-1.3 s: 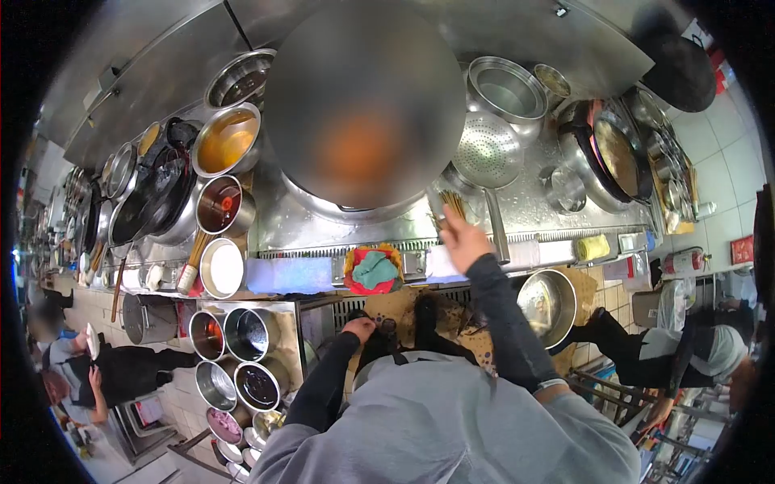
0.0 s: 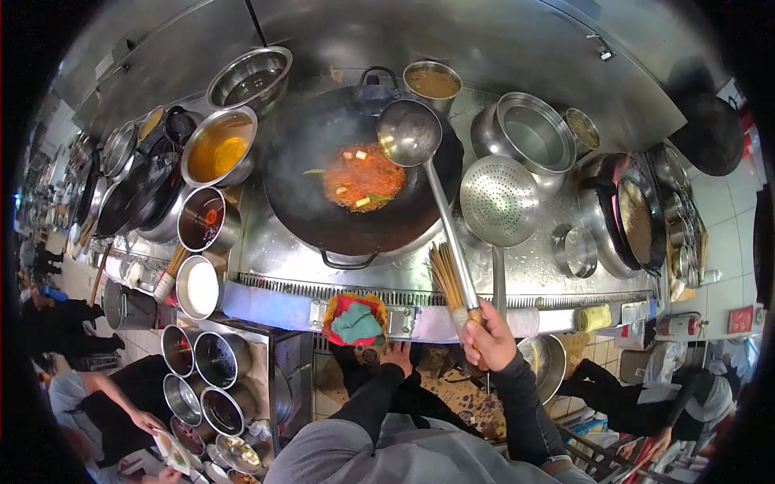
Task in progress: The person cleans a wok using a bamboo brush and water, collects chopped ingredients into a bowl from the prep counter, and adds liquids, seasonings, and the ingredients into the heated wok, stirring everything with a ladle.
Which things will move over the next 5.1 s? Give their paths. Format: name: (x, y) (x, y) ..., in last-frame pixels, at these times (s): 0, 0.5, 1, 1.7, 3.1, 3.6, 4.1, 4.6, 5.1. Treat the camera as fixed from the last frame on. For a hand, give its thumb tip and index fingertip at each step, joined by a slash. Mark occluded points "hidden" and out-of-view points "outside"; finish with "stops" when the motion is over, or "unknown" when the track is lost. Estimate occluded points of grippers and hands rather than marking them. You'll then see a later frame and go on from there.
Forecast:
long-handled steel ladle: (438, 197) (473, 80) (467, 83) hidden hidden hidden hidden hidden hidden
white square bowl of ingredients: (172, 450) (172, 450) (172, 450) (172, 450) (172, 450) (172, 450) outside outside outside
left hand: (407, 360)/(406, 339) (388, 378)/(382, 370) (351, 390)/(346, 385) (354, 384)/(349, 377) (309, 469)/(316, 467) (253, 472)/(265, 471) (254, 467)/(262, 465) (262, 483)/(269, 482) outside
right hand: (473, 327)/(471, 300) (496, 175)/(503, 144) (479, 124)/(476, 121) (582, 163)/(581, 163) (510, 339)/(518, 325) (335, 349)/(326, 339) (309, 404)/(307, 402) (298, 404)/(297, 403) (332, 382)/(335, 379)

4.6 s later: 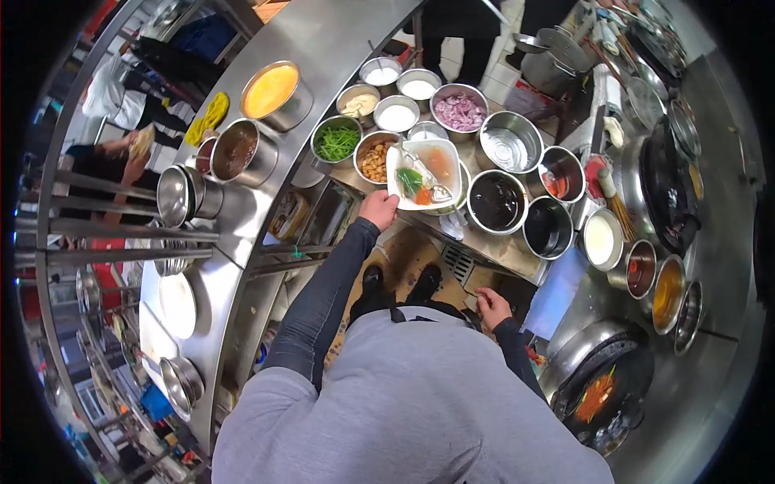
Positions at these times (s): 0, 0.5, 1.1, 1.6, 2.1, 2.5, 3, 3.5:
long-handled steel ladle: hidden hidden hidden hidden (474, 462) (474, 462) (473, 459) (493, 474)
white square bowl of ingredients: (425, 174) (324, 232) (310, 192) hidden hidden hidden hidden hidden
left hand: (394, 199)/(394, 210) (309, 258)/(312, 268) (301, 212)/(305, 218) (309, 192)/(313, 194) (341, 229)/(341, 228) (393, 268)/(388, 270) (451, 313)/(447, 315) (470, 341)/(469, 339)
right hand: (481, 298)/(478, 293) (469, 314)/(468, 315) (471, 350)/(469, 350) (430, 361)/(428, 362) (409, 366)/(407, 368) (404, 371)/(401, 372) (407, 451)/(411, 441) (453, 458)/(455, 455)

